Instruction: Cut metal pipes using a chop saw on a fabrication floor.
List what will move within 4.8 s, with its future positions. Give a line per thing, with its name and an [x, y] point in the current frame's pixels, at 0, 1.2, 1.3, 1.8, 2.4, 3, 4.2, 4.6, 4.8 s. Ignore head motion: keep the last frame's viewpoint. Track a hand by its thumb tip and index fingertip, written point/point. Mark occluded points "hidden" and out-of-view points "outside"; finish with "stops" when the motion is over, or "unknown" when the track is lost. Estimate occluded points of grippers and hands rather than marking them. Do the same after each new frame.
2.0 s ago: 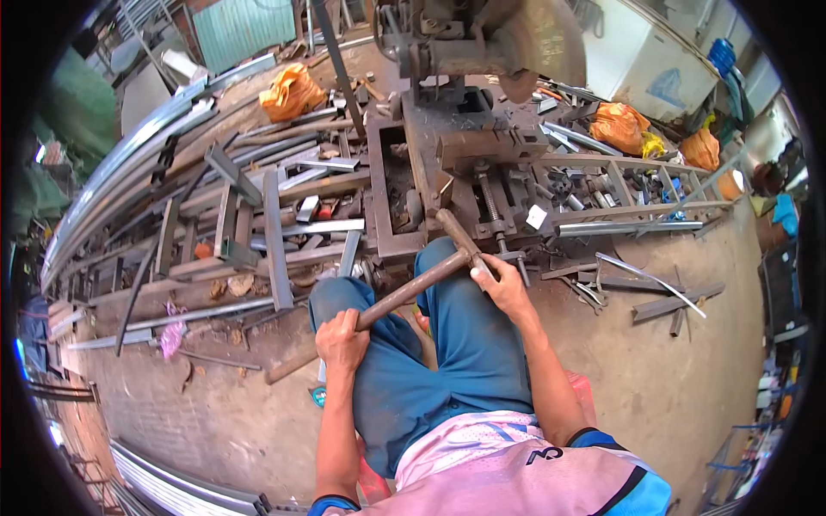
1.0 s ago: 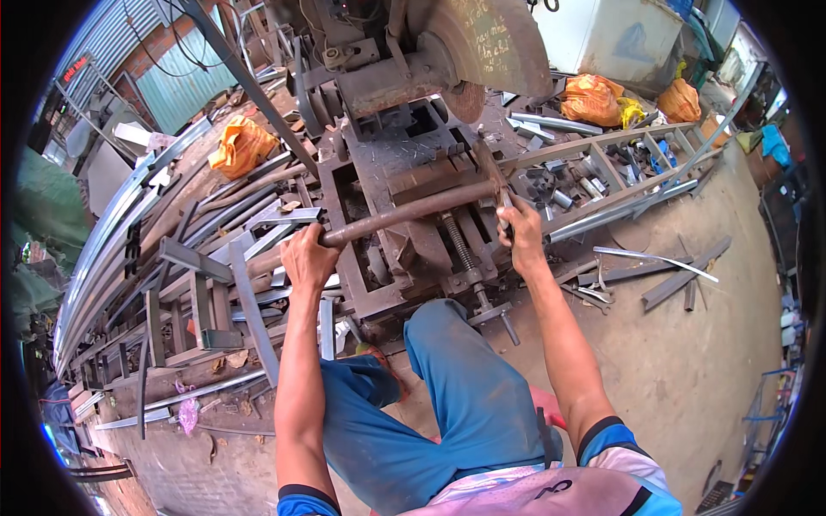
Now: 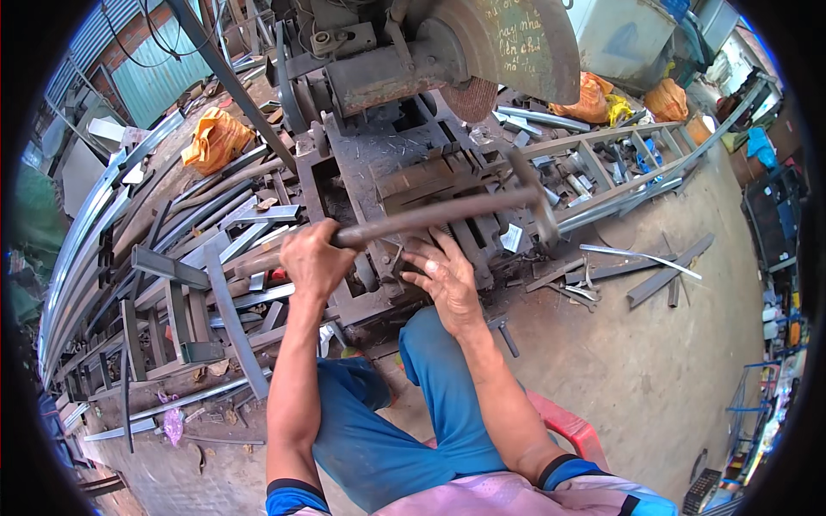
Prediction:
rusty T-shaped metal pipe: [390, 226] [371, 290] [358, 286] [405, 291] [406, 306] [403, 296] [371, 231] [368, 232] [369, 216]
rusty steel vise jaw: [423, 184] [423, 184] [423, 184] [423, 184] [429, 185] [381, 207] [386, 208] [386, 205] [392, 204]
left hand: [357, 243]/[336, 235] [332, 299]/[328, 293] [324, 294]/[322, 288] [371, 297]/[365, 285] [386, 309]/[364, 304] [373, 304]/[359, 296] [359, 248]/[332, 242] [356, 246]/[332, 243] [347, 234]/[325, 232]
right hand: [430, 263]/[425, 233] [501, 323]/[505, 323] [506, 328]/[513, 336] [517, 336]/[524, 323] [500, 172]/[505, 159] [452, 191]/[465, 180] [466, 195]/[465, 194] [462, 196]/[464, 194] [452, 199]/[461, 201]

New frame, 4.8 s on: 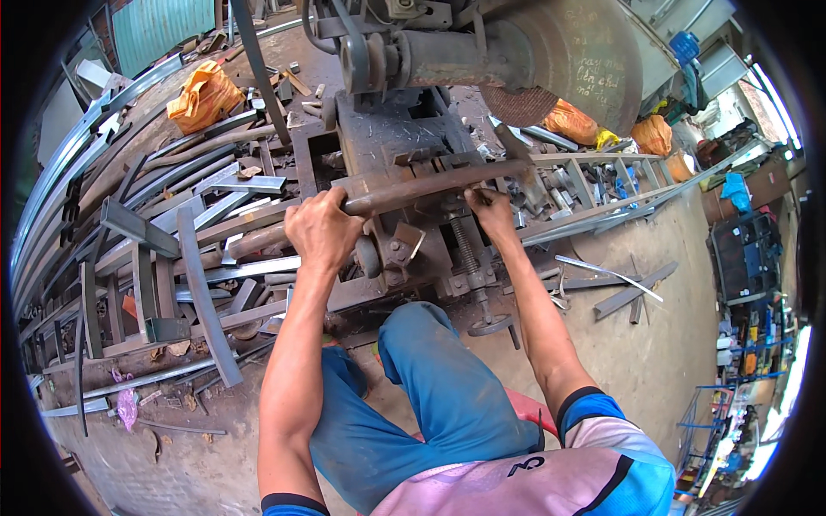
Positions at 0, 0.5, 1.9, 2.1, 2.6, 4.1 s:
rusty T-shaped metal pipe: [392, 196] [392, 174] [381, 171] [375, 170] [384, 167] [383, 166]
left hand: [365, 212]/[341, 207] [361, 201]/[331, 189] [339, 202]/[309, 172] [342, 190]/[310, 173] [354, 186]/[324, 172] [354, 187]/[322, 169]
right hand: [465, 193]/[470, 196] [464, 194]/[468, 198] [450, 200]/[462, 188] [498, 275]/[508, 255] [504, 350]/[511, 339] [485, 314]/[462, 342]

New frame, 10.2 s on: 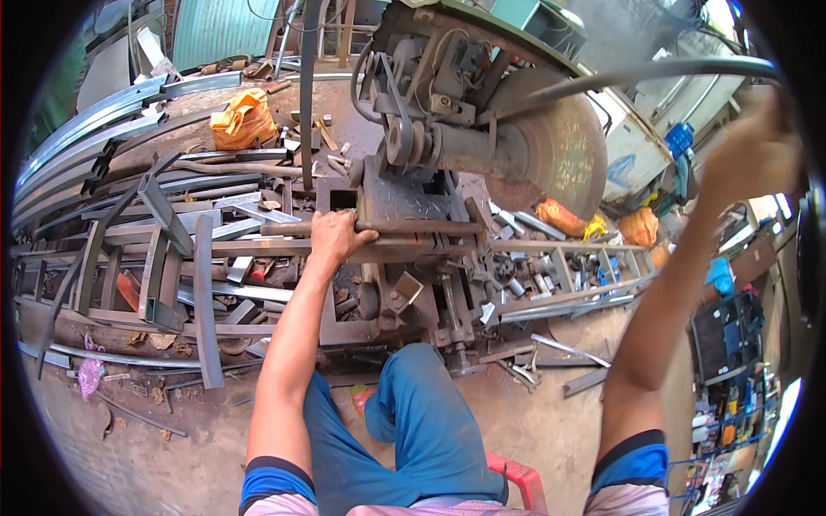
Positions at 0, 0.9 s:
right hand: [688, 94]/[696, 89] [452, 96]/[456, 89]

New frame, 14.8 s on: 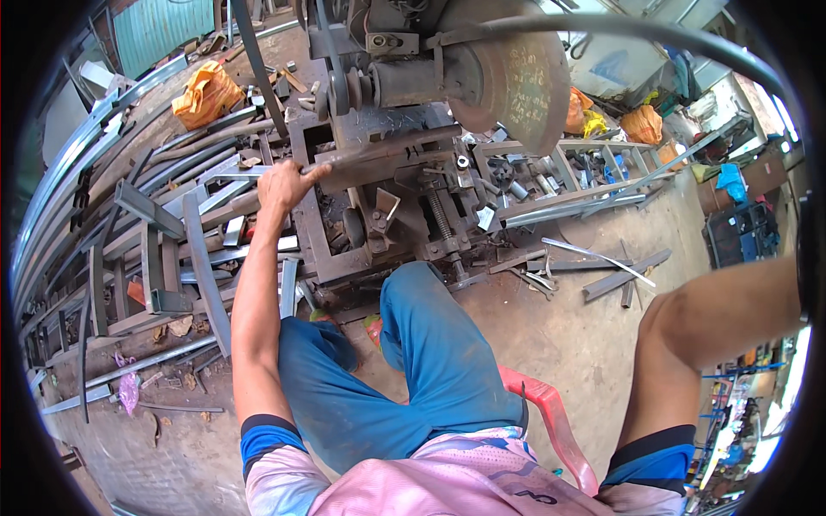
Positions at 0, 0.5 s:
rusty T-shaped metal pipe: [351, 154] [357, 184]
left hand: [327, 173]/[293, 182] [315, 220]/[303, 249]

